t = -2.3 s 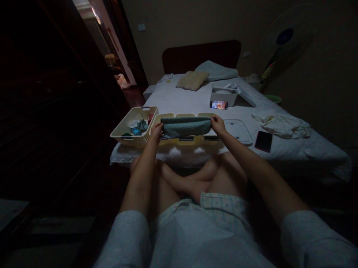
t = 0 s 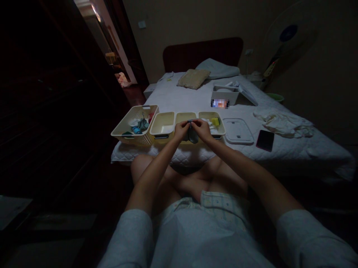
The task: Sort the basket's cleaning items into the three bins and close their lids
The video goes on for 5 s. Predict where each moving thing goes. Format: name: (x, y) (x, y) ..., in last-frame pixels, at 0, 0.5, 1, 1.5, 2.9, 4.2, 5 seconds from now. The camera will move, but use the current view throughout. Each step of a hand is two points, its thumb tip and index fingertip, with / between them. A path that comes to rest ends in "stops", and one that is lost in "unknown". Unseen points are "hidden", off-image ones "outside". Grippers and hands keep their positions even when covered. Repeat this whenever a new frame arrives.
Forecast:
teal cleaning cloth: (192, 132) (191, 132) (188, 133) (187, 134) (188, 124) (190, 129) (192, 133)
left hand: (191, 123)/(192, 122) (192, 126)/(193, 123) (181, 124)/(182, 124) (180, 126)/(180, 125) (182, 120)/(182, 121) (180, 132)/(181, 128) (180, 131)/(182, 128)
right hand: (191, 122)/(190, 122) (191, 119)/(188, 125) (192, 125)/(195, 118) (192, 127)/(193, 125) (191, 124)/(192, 124) (198, 132)/(195, 127) (200, 132)/(198, 130)

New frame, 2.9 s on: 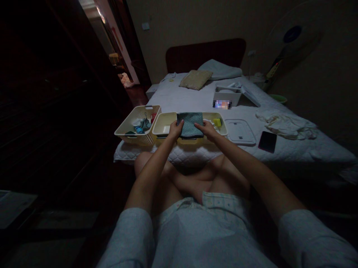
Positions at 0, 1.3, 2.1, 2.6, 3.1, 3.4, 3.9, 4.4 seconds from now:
teal cleaning cloth: (190, 124) (192, 130) (194, 133) (190, 135) (191, 130) (190, 130) (175, 122) (166, 118)
left hand: (184, 120)/(184, 121) (182, 132)/(183, 128) (182, 131)/(184, 128) (180, 132)/(182, 131) (182, 128)/(179, 123) (184, 132)/(182, 129) (167, 123)/(165, 120) (161, 119)/(161, 115)
right hand: (194, 124)/(194, 124) (200, 132)/(197, 128) (202, 132)/(200, 131) (200, 134)/(197, 134) (198, 131)/(199, 123) (198, 130)/(198, 122) (182, 123)/(183, 118) (174, 118)/(172, 114)

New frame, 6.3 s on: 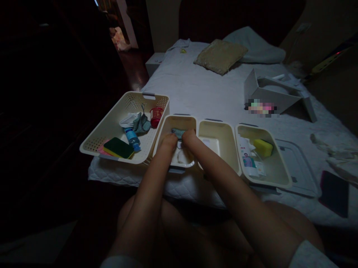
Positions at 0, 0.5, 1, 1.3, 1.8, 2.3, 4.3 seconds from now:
left hand: (178, 140)/(177, 138) (175, 140)/(176, 139) (175, 136)/(176, 136) (167, 129)/(169, 128) (122, 143)/(124, 139) (107, 140)/(109, 135) (112, 139)/(113, 134)

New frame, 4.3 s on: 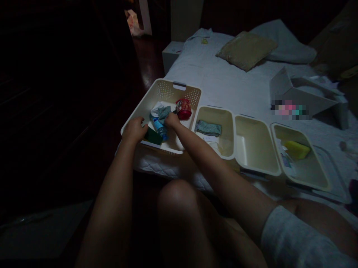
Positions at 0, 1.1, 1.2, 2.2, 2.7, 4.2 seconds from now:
gray-green cloth with dark trim: hidden (167, 124) (166, 125) (201, 90) (255, 126) (260, 153)
left hand: (147, 125)/(146, 120) (148, 126)/(145, 121) (148, 126)/(145, 122) (169, 100)/(166, 95) (282, 125)/(290, 106) (297, 158)/(296, 154)

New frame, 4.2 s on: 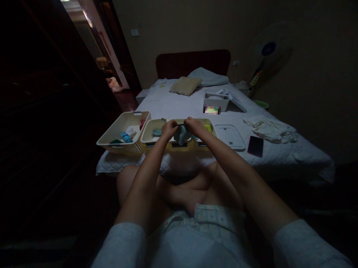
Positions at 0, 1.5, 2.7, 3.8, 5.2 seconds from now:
gray-green cloth with dark trim: (181, 135) (178, 130) (177, 126) (181, 136) (178, 140)
left hand: (178, 127)/(178, 125) (161, 123)/(160, 124) (150, 115)/(151, 113) (175, 120)/(173, 122) (179, 123)/(177, 124)
right hand: (186, 124)/(185, 125) (194, 122)/(193, 121) (201, 113)/(198, 113) (182, 118)/(183, 122) (178, 126)/(174, 127)

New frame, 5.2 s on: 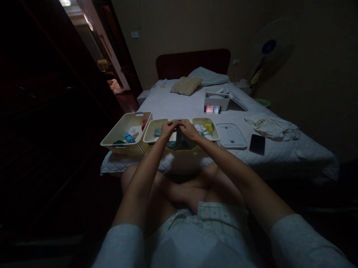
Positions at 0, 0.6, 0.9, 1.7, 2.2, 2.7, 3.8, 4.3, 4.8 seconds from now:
gray-green cloth with dark trim: (180, 139) (179, 137) (174, 137) (182, 135) (175, 134) (183, 137) (171, 136) (167, 134) (167, 134)
left hand: (180, 122)/(178, 124) (172, 120)/(171, 121) (172, 117)/(171, 119) (171, 118)/(171, 120) (167, 114)/(168, 118) (167, 121)/(164, 122) (154, 117)/(152, 126) (144, 119)/(144, 127) (142, 119)/(142, 128)
right hand: (180, 126)/(176, 127) (182, 124)/(179, 115) (180, 124)/(179, 121) (184, 113)/(182, 112) (179, 120)/(179, 118) (180, 125)/(179, 125) (184, 136)/(184, 136) (187, 130)/(188, 131) (189, 132)/(189, 129)

